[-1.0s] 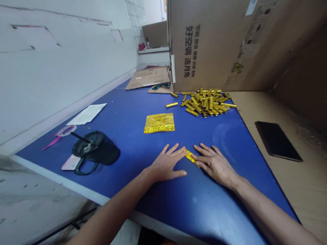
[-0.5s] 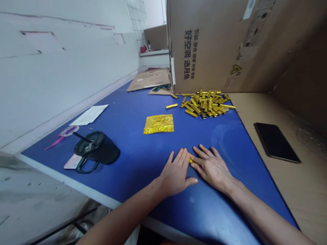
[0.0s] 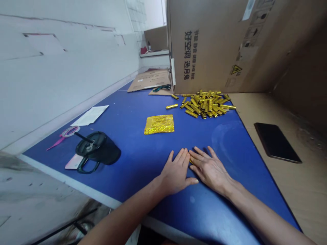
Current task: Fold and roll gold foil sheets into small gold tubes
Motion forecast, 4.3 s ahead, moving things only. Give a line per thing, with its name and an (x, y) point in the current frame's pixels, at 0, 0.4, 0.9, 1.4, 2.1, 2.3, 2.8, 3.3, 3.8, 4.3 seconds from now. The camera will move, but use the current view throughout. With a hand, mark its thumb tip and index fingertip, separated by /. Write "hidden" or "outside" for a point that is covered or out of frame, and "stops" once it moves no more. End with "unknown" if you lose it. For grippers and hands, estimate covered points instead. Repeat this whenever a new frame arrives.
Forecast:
folded gold foil strip: (191, 161) (189, 154) (191, 161) (190, 162) (191, 152) (194, 153) (192, 153) (193, 157) stops
right hand: (193, 165)/(186, 157) (196, 172)/(190, 158) (202, 167)/(197, 157) (195, 176)/(188, 166) (198, 171)/(195, 160) (198, 171)/(195, 159) (199, 170)/(196, 159) (200, 160)/(198, 159) (199, 154)/(199, 158) (198, 155)/(199, 156)

